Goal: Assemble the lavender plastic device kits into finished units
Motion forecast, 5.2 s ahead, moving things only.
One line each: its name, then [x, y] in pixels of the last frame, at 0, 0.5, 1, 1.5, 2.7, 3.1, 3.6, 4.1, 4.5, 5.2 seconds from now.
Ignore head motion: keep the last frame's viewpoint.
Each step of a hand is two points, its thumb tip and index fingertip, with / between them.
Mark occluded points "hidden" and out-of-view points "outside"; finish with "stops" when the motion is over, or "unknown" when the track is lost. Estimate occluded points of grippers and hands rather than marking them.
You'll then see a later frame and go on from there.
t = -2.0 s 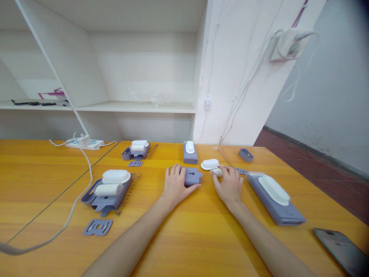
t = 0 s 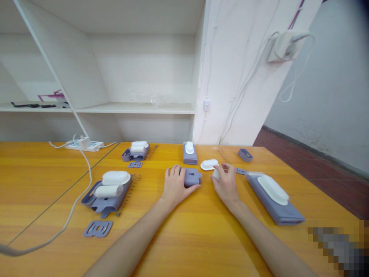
left hand: [199, 186]/[188, 171] [198, 186]/[193, 172] [190, 187]/[193, 175] [197, 190]/[196, 185] [195, 185]/[192, 180] [190, 183]/[192, 174] [181, 180]/[187, 175] [187, 175]/[183, 167] [197, 185]/[185, 173] [198, 188]/[188, 172]

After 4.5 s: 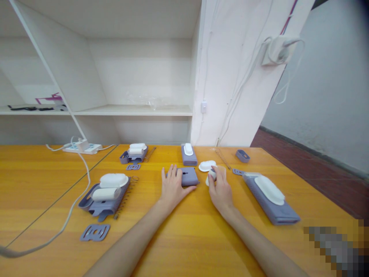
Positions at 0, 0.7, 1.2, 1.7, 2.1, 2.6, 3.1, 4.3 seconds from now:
small white lint roller: [210, 178] [207, 179] [204, 180] [204, 181] [205, 181] [204, 181] stops
left hand: [195, 186]/[183, 174] [196, 190]/[185, 174] [196, 188]/[189, 173] [200, 194]/[188, 173] [200, 195]/[189, 172] [200, 195]/[189, 172] [198, 192]/[188, 171] [196, 190]/[188, 171]
right hand: [211, 176]/[211, 167] [208, 175]/[208, 170] [206, 176]/[205, 171] [206, 175]/[204, 169] [205, 175]/[204, 172] [204, 176]/[203, 174] [201, 180]/[202, 170] [199, 191]/[200, 172]

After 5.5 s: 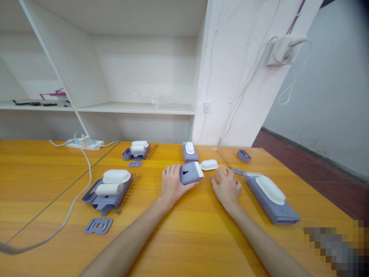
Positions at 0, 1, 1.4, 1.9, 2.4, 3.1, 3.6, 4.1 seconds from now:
lavender plastic device body: [184, 174] [187, 179] [190, 181] stops
small white lint roller: [199, 170] [204, 177] [206, 181] [205, 180] stops
left hand: [196, 183]/[184, 168] [199, 190]/[189, 170] [202, 196]/[193, 172] stops
right hand: [215, 176]/[217, 170] [210, 174]/[214, 173] [210, 173]/[213, 183] [208, 176]/[211, 186] [205, 179]/[209, 188] [203, 182]/[210, 191] [201, 184]/[210, 192] [200, 186]/[209, 192]

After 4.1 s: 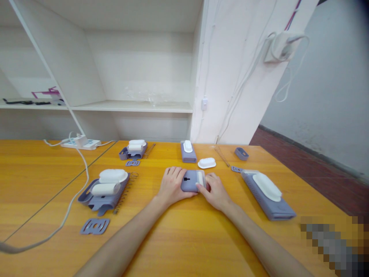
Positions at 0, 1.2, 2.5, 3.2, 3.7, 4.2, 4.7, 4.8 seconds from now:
right hand: [198, 184]/[207, 190] [199, 182]/[208, 188] [199, 180]/[207, 188] [199, 180]/[207, 187] [200, 177]/[205, 186] [202, 176]/[204, 184] [212, 171]/[208, 163] [212, 170]/[206, 160]

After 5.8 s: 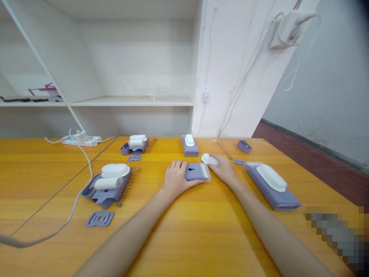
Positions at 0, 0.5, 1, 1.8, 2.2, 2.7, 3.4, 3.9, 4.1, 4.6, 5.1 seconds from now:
white oval brush attachment: [210, 160] [206, 155] [193, 165] [190, 164] stops
left hand: [201, 182]/[190, 165] [200, 180]/[188, 158] [199, 179]/[187, 156] [194, 172]/[187, 156] [190, 167]/[187, 162] [191, 168]/[186, 161] [191, 170]/[186, 162] [189, 167]/[186, 165] stops
right hand: [209, 163]/[209, 155] [205, 160]/[206, 150] [192, 170]/[191, 161] [197, 167]/[191, 159] [198, 166]/[197, 160] [196, 169]/[197, 161] [196, 172]/[197, 162] stops

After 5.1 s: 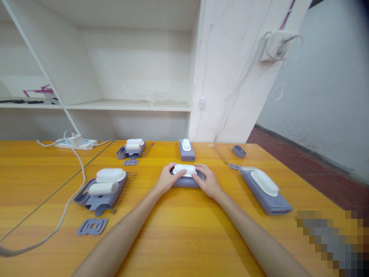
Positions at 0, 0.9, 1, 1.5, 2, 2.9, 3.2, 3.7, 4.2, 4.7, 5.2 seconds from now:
left hand: [185, 171]/[182, 170] [183, 165]/[178, 172] [183, 166]/[178, 172] [186, 171]/[182, 169] [186, 172]/[183, 169] [189, 175]/[183, 166] [190, 177]/[183, 166] [189, 176]/[179, 169] [192, 181]/[179, 171] stops

